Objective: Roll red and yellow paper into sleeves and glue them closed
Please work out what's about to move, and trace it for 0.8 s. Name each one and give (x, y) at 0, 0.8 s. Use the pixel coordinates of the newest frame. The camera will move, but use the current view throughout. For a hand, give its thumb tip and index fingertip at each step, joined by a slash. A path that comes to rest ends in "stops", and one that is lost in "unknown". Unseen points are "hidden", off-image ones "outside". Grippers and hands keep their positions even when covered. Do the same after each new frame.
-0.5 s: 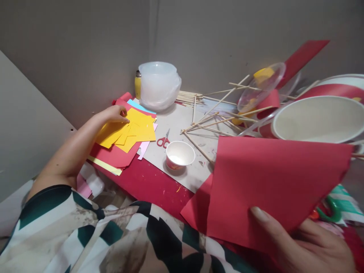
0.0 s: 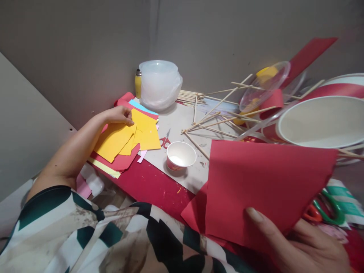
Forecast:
yellow sheet with white streak: (114, 140) (123, 139)
notched yellow paper scrap: (147, 133) (153, 143)
left hand: (134, 124)/(128, 122) (136, 117)/(128, 113)

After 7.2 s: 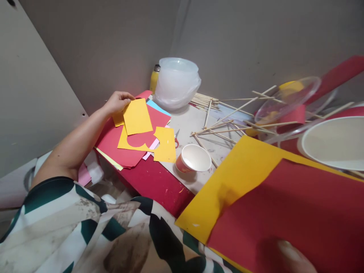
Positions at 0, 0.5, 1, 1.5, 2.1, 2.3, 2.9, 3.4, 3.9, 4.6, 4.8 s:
red paper sheet: hidden (336, 223) (316, 220) (358, 233) (306, 232) (297, 227) (255, 220) (244, 216) (245, 213) (222, 248) (222, 248)
yellow sheet with white streak: hidden (217, 184) (212, 189) (204, 177) (155, 155) (127, 104) (183, 134) stops
yellow paper with black writing: (137, 116) (137, 122) (137, 122) (137, 122) (137, 122) (137, 122) (137, 122) (137, 124) (140, 99) (216, 200) (226, 216)
plain yellow paper piece: (118, 118) (125, 115) (131, 111) stops
left hand: (130, 103)/(135, 102) (162, 97)/(166, 92) (274, 216)/(271, 202) (188, 166)/(194, 159) (132, 138)/(138, 124) (124, 100)/(125, 90) (132, 122)/(127, 112) (131, 120)/(124, 109) (131, 89)/(124, 88) (196, 150)/(190, 142) (207, 165)/(198, 153)

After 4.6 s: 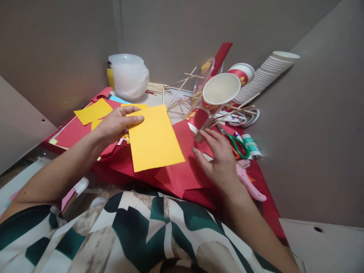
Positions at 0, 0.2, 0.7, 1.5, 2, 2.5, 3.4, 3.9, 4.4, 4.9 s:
yellow paper with black writing: (155, 138) (164, 147) (176, 148) (194, 151) (197, 154) (195, 157) (202, 150) (199, 150) (196, 141) (189, 139)
left hand: (146, 119)/(144, 117) (156, 127)/(152, 124) (168, 139)/(170, 133) (170, 157)/(189, 153) (171, 162)/(193, 160) (171, 165)/(192, 163) (180, 157)/(184, 138) (174, 170)/(186, 164) (178, 142)/(176, 149) (175, 138)/(173, 149)
right hand: (195, 150)/(198, 131) (193, 162)/(200, 140) (195, 158)/(190, 160) (200, 152)/(197, 157) (201, 154)/(201, 160) (203, 147)/(196, 152) (224, 141)/(219, 143) (221, 140)/(215, 141) (216, 145)/(216, 144) (206, 147)/(204, 144)

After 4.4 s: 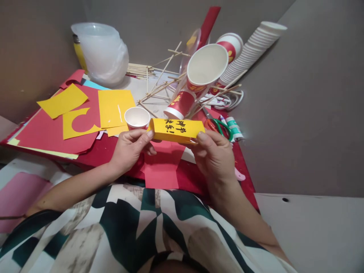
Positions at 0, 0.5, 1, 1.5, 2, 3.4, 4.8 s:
yellow paper with black writing: (177, 130) (171, 129) (176, 128) (174, 128) (174, 129) (171, 132) (169, 141)
left hand: (157, 133)/(158, 140) (154, 129)/(154, 141) (159, 139)/(159, 137) (160, 137)/(161, 138) (157, 134)/(157, 141) (155, 140)/(156, 144) (155, 161)/(160, 157)
right hand: (198, 134)/(198, 132) (189, 136)/(187, 133) (192, 134)/(191, 130) (190, 135)/(190, 130) (189, 136)/(187, 132) (185, 141)/(184, 138) (185, 139)/(183, 141)

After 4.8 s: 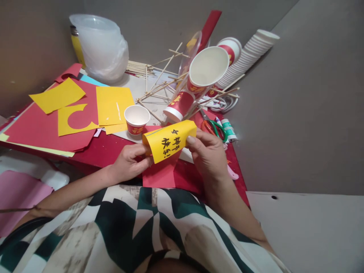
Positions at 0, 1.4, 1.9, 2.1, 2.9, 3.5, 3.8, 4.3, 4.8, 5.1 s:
yellow paper with black writing: (170, 140) (166, 141) (163, 140) (161, 140) (164, 138) (162, 140) (150, 138) (43, 61) (60, 87) (60, 87)
left hand: (155, 160)/(160, 156) (154, 158)/(162, 153) (155, 150)/(156, 151) (154, 146)/(156, 148) (146, 142)/(158, 144) (149, 148)/(149, 158) (131, 142)/(134, 155) (12, 48)/(54, 86) (68, 81)/(49, 73) (114, 104)/(97, 85)
right hand: (186, 139)/(183, 140) (182, 138)/(181, 144) (178, 140)/(176, 140) (175, 141)/(174, 142) (179, 136)/(180, 144) (177, 141)/(178, 147) (175, 149)/(172, 144) (169, 148)/(166, 144) stops

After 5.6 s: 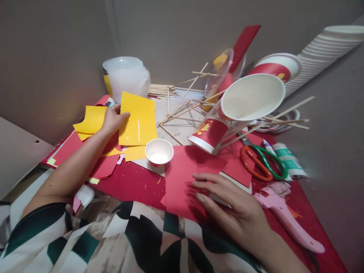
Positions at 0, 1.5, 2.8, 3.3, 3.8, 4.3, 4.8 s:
yellow sheet with white streak: (138, 120) (216, 155) (352, 81) (214, 135) (201, 144) (201, 145) (153, 103)
small cut-down paper cup: (159, 154) hidden (141, 110) hidden hidden hidden hidden
left hand: (130, 115)/(129, 107) (166, 131)/(162, 113) (147, 114)/(140, 86) unknown
right hand: (201, 193)/(193, 188) (293, 213)/(227, 184) (280, 194)/(272, 205) (230, 198)/(227, 202) (234, 194)/(224, 193) (235, 187)/(221, 188) (219, 170)/(214, 171)

